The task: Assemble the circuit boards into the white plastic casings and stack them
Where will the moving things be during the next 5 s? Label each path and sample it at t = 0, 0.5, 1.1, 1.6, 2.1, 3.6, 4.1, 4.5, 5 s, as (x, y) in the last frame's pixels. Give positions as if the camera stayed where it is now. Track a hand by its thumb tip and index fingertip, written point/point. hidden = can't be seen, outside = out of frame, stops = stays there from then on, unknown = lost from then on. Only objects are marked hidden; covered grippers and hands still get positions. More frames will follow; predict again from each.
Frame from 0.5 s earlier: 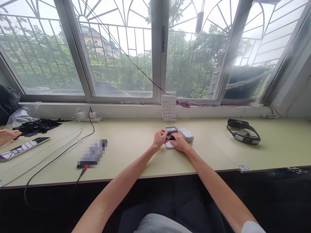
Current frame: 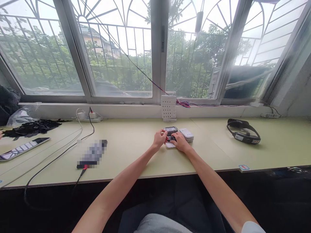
left hand: (168, 131)/(167, 134) (169, 131)/(167, 134) (169, 132)/(168, 133) (168, 130)/(168, 135) (167, 135)/(166, 134) (165, 132)/(162, 129) stops
right hand: (171, 141)/(171, 136) (172, 136)/(172, 139) (173, 134)/(172, 138) (172, 134)/(170, 137) (169, 136)/(167, 136) (168, 143)/(171, 139) (169, 143)/(173, 142) (170, 143)/(172, 141) (171, 142)/(171, 139)

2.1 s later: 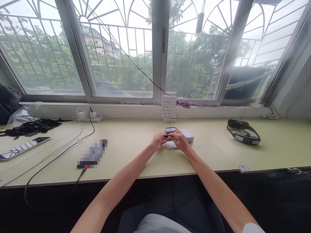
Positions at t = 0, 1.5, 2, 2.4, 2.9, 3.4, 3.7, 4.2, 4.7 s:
left hand: (167, 135)/(166, 134) (165, 133)/(162, 130) (165, 133)/(163, 130) (164, 134)/(162, 130) (163, 135)/(162, 131) (163, 136)/(163, 133) (163, 135)/(163, 133) (161, 132)/(162, 130) (161, 132)/(162, 130)
right hand: (169, 137)/(167, 136) (168, 143)/(171, 140) (169, 144)/(173, 142) (170, 143)/(172, 141) (171, 143)/(171, 139) (171, 142)/(171, 139) (171, 142)/(171, 139) (169, 146)/(169, 140) (171, 141)/(172, 138)

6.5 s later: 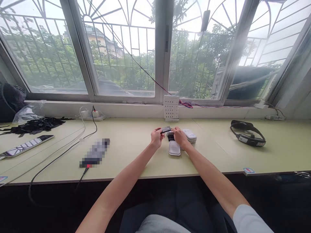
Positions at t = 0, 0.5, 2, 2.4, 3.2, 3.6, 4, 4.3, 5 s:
flat black rectangular module: (171, 137) (171, 137) (176, 128) (175, 128) (175, 128) (175, 128) (172, 130) stops
left hand: (163, 130)/(160, 128) (164, 128)/(164, 128) (157, 124)/(164, 128) (155, 126)/(162, 127) (158, 128)/(161, 127) (158, 129)/(160, 127) (159, 127)/(161, 127) (162, 127)/(164, 127) (169, 130)/(165, 128)
right hand: (176, 133)/(172, 132) (176, 133)/(171, 131) (178, 126)/(178, 126) (178, 127)/(177, 127) (178, 127)/(177, 128) (177, 127)/(177, 128) (175, 128)/(178, 128) (174, 129)/(176, 128) (173, 130)/(175, 129)

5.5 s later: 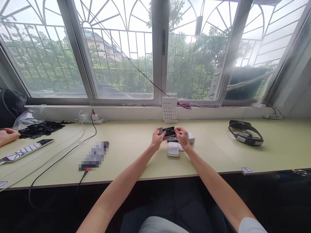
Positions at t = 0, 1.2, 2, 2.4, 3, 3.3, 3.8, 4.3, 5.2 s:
right hand: (175, 128)/(175, 130) (174, 127)/(174, 135) (173, 128)/(174, 135) (172, 129)/(174, 136) (171, 130)/(175, 136) (171, 132)/(172, 135) (166, 145)/(168, 141) (167, 156)/(164, 144) (168, 153)/(165, 141)

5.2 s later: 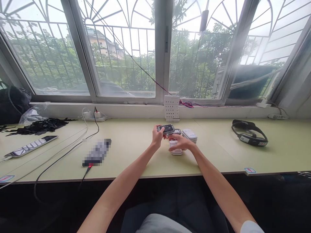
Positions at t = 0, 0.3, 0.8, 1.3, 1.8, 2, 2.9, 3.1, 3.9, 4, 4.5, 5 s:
gray circuit board frame: (166, 129) (166, 129) (166, 130) (166, 129) (165, 130) (165, 132) (166, 134) (168, 135) (167, 134) stops
flat black rectangular module: (168, 128) (168, 128) (168, 129) (168, 129) (167, 130) (166, 132) (167, 133) (169, 135) hidden hidden hidden hidden
white plastic cover with blue label: (175, 146) (175, 146) (175, 143) (175, 138) (179, 136) (179, 135) (177, 126) (171, 128) (168, 132) (169, 131) (172, 130) (174, 130)
left hand: (165, 127)/(162, 126) (165, 127)/(162, 126) (164, 127)/(162, 126) (163, 127)/(161, 126) (160, 128)/(160, 128) (159, 128)/(161, 129) (155, 127)/(162, 130) (156, 126)/(163, 131) (159, 125)/(163, 130) (162, 125)/(163, 130) (165, 127)/(163, 129) (169, 128)/(167, 131)
right hand: (170, 151)/(166, 140) (171, 154)/(167, 139) (171, 151)/(167, 138) (172, 140)/(171, 133) (180, 128)/(180, 128) (183, 127)/(182, 127) (182, 126)/(183, 123) (177, 128)/(177, 127) (174, 133)/(170, 131) (174, 133)/(170, 131) (178, 131)/(177, 125) (178, 127)/(182, 124)

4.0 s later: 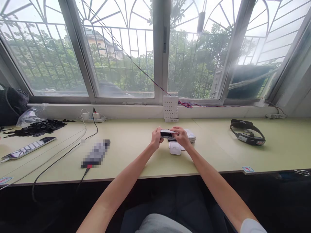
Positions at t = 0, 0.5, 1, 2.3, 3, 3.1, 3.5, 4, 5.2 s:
left hand: (161, 126)/(162, 130) (163, 128)/(162, 129) (168, 129)/(166, 131) (167, 131)/(166, 133) stops
right hand: (173, 133)/(169, 131) (177, 131)/(176, 125) (177, 127)/(181, 124) (170, 132)/(170, 130) (166, 140)/(167, 131) (166, 140)/(167, 131) (168, 137)/(168, 131) stops

